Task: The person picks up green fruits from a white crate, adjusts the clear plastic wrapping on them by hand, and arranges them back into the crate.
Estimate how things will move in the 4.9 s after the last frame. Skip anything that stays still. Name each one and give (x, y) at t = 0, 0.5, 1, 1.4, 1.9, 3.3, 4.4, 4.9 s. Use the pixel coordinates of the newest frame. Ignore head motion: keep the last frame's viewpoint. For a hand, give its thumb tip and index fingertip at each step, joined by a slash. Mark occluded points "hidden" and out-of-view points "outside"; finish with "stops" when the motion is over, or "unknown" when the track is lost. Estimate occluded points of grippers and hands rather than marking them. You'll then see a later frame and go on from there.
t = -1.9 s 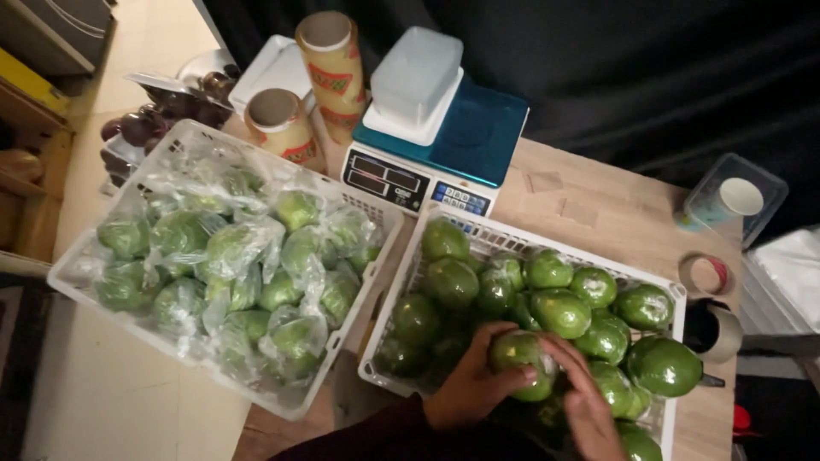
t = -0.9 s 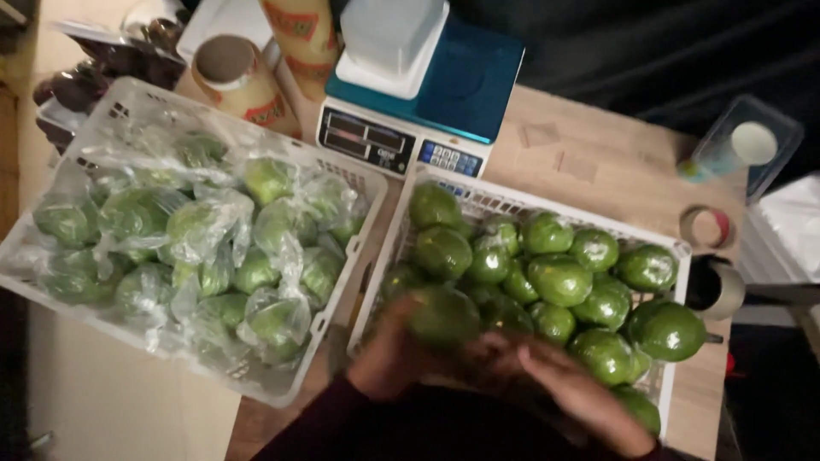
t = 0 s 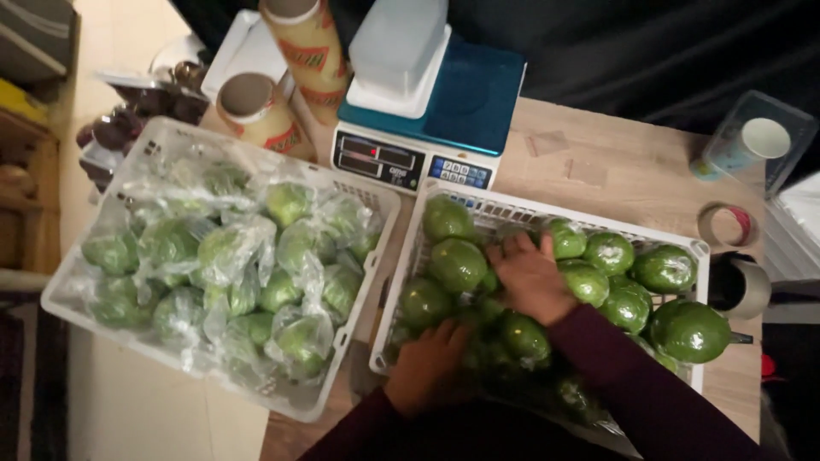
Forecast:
plastic-wrapped green fruit: (443, 354) (461, 365) stops
plastic-wrapped green fruit: (457, 265) (472, 264) (436, 277) (417, 281) (419, 281) (457, 271) (638, 319) (546, 319)
plastic-wrapped green fruit: (511, 252) (523, 242) (519, 255) hidden hidden (501, 267) hidden (485, 271)
left hand: (472, 379)/(470, 328) (468, 293)/(478, 244) (406, 270)/(423, 247) (384, 266)/(417, 261) (387, 266)/(426, 259) (434, 243)/(461, 254) (505, 290)/(534, 254) (517, 278)/(558, 302)
right hand: (505, 301)/(489, 246) (518, 279)/(529, 219) (551, 427)/(540, 360) (486, 287)/(492, 247) (478, 288)/(486, 241) (493, 300)/(494, 226) (594, 353)/(645, 276) (663, 317)/(638, 300)

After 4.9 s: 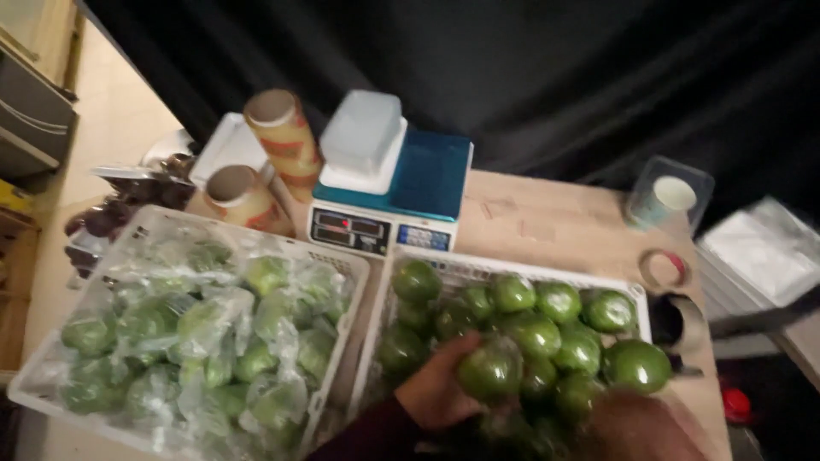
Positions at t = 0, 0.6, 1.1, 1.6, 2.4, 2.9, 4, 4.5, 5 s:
plastic-wrapped green fruit: (491, 369) (504, 360) (509, 388) (534, 410) (518, 391) (523, 390) (400, 372) (412, 371) (420, 372)
left hand: (475, 335)/(516, 354) (488, 386)/(493, 315) (524, 427)/(510, 350) (493, 348)/(551, 364) (547, 441)/(523, 352) (547, 427)/(546, 358) (416, 384)/(403, 346) (426, 386)/(416, 345) (435, 390)/(427, 348)
right hand: (603, 360)/(582, 346) (612, 431)/(613, 403) (548, 381)/(538, 367) (584, 381)/(569, 390) (539, 349)/(544, 359) (544, 360)/(548, 366) (681, 341)/(670, 355) (690, 368)/(675, 349) (682, 352)/(674, 351)

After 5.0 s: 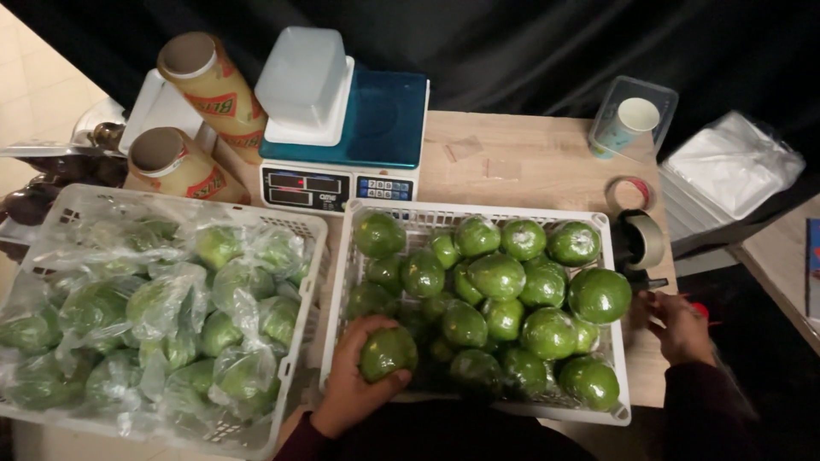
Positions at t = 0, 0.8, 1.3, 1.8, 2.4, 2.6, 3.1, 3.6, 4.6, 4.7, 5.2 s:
plastic-wrapped green fruit: (388, 355) (387, 365) (382, 368) (414, 384) (486, 451) (488, 440) (478, 458) (477, 443) (491, 428) (493, 429) (488, 438)
left hand: (406, 371)/(393, 328) (407, 380)/(392, 337) (402, 383)/(387, 340) (437, 415)/(427, 354) outside/(527, 415) outside/(527, 398) outside/(514, 383) outside/(504, 398) outside/(510, 384) outside/(524, 396) outside/(504, 430)
right hand: (660, 293)/(651, 293) (660, 311)/(654, 311) (643, 312)/(643, 316) (647, 320)/(644, 318) (543, 373)/(529, 364) (544, 372)/(530, 364) (547, 354)/(554, 296) (560, 363)/(555, 363) (519, 395)/(522, 384) (517, 400)/(521, 387) (513, 413)/(489, 370)

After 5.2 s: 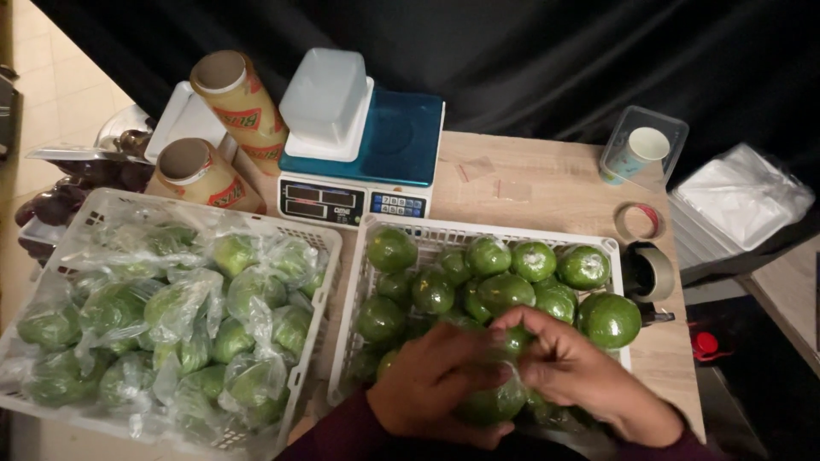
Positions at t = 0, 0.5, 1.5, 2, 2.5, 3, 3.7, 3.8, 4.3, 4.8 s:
plastic-wrapped green fruit: (489, 392) (468, 317) (428, 345) (429, 354) (426, 358) (428, 359) (432, 362) (424, 351) (450, 332) (484, 338)
left hand: (511, 430)/(504, 376) (438, 291)/(481, 293) (396, 339)/(444, 338) (395, 347)/(444, 345) (393, 351)/(440, 351) (394, 351)/(440, 350) (401, 350)/(430, 349) (397, 349)/(448, 342) (435, 345)/(442, 313) (482, 363)/(472, 316)
right hand: (513, 373)/(492, 336) (512, 345)/(496, 292) (680, 308)/(661, 314) (664, 306)/(668, 312) (670, 330)/(660, 328) (660, 338)/(656, 335) (650, 340)/(641, 365) (642, 332)/(635, 355) (669, 343)/(673, 327) (562, 361)/(562, 326)

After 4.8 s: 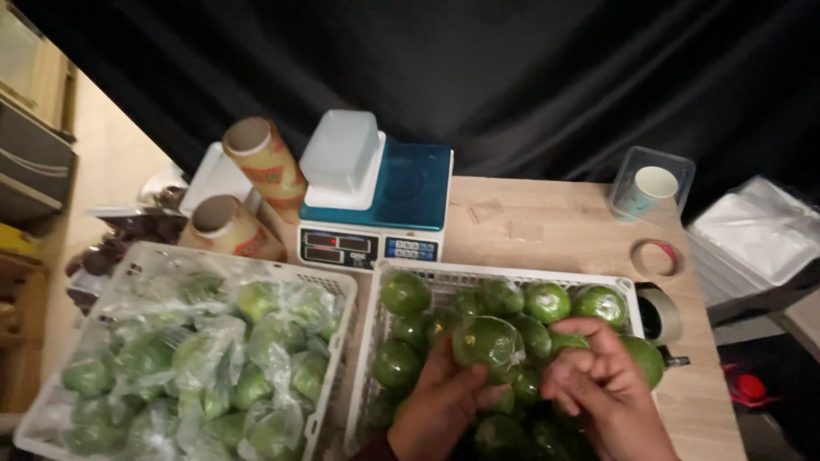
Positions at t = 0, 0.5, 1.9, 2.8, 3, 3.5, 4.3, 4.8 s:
plastic-wrapped green fruit: (487, 348) (480, 351) (524, 374) (419, 332) (425, 332) (425, 329) stops
plastic-wrapped green fruit: (489, 410) (489, 410) (489, 410) (489, 410) (492, 419) (507, 401) (499, 405) (502, 410)
left hand: (484, 370)/(476, 329) (486, 381)/(463, 328) (504, 366)/(509, 352) (424, 356)/(395, 307) (424, 356)/(407, 304) (439, 336)/(417, 304) (478, 375)/(530, 401) (466, 370)/(542, 419)
right hand: (556, 363)/(555, 332) (521, 362)/(523, 339) (508, 404)/(517, 338) (516, 457)/(496, 392) (496, 455)/(498, 394) (517, 423)/(530, 378) (540, 398)/(531, 397) (541, 377)/(540, 384)

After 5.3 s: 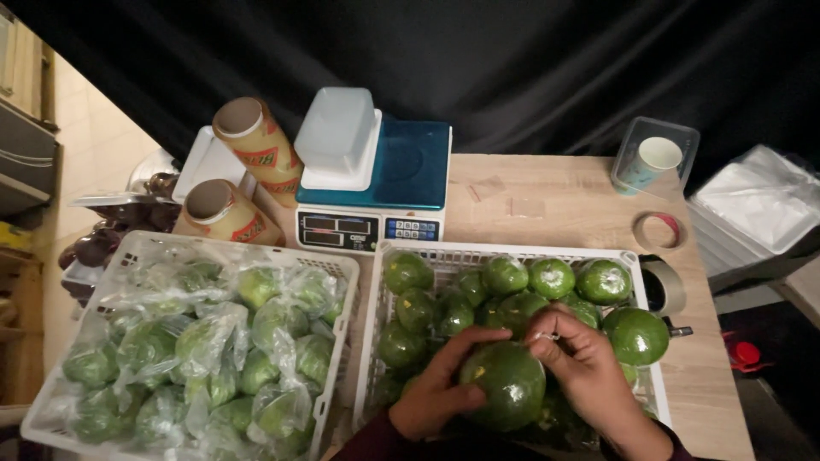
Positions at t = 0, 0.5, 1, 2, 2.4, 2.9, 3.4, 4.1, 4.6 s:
plastic-wrapped green fruit: (502, 385) (510, 377) (501, 378) (500, 391) (440, 365) (443, 352) (443, 359) (454, 359) (449, 364)
left hand: (484, 391)/(504, 330) (518, 426)/(510, 333) (507, 418)/(503, 331) (499, 389)/(495, 362) (461, 398)/(442, 336) (452, 362)/(450, 338) (443, 363)/(448, 343) (466, 378)/(456, 341) (468, 398)/(452, 339)
right hand: (532, 336)/(533, 349) (533, 347)/(539, 351) (528, 360)/(513, 351) (577, 320)/(578, 312) (675, 302)/(673, 310) (661, 291)/(658, 310) (671, 312)/(657, 301) (661, 309)/(656, 305) (651, 319)/(636, 319)

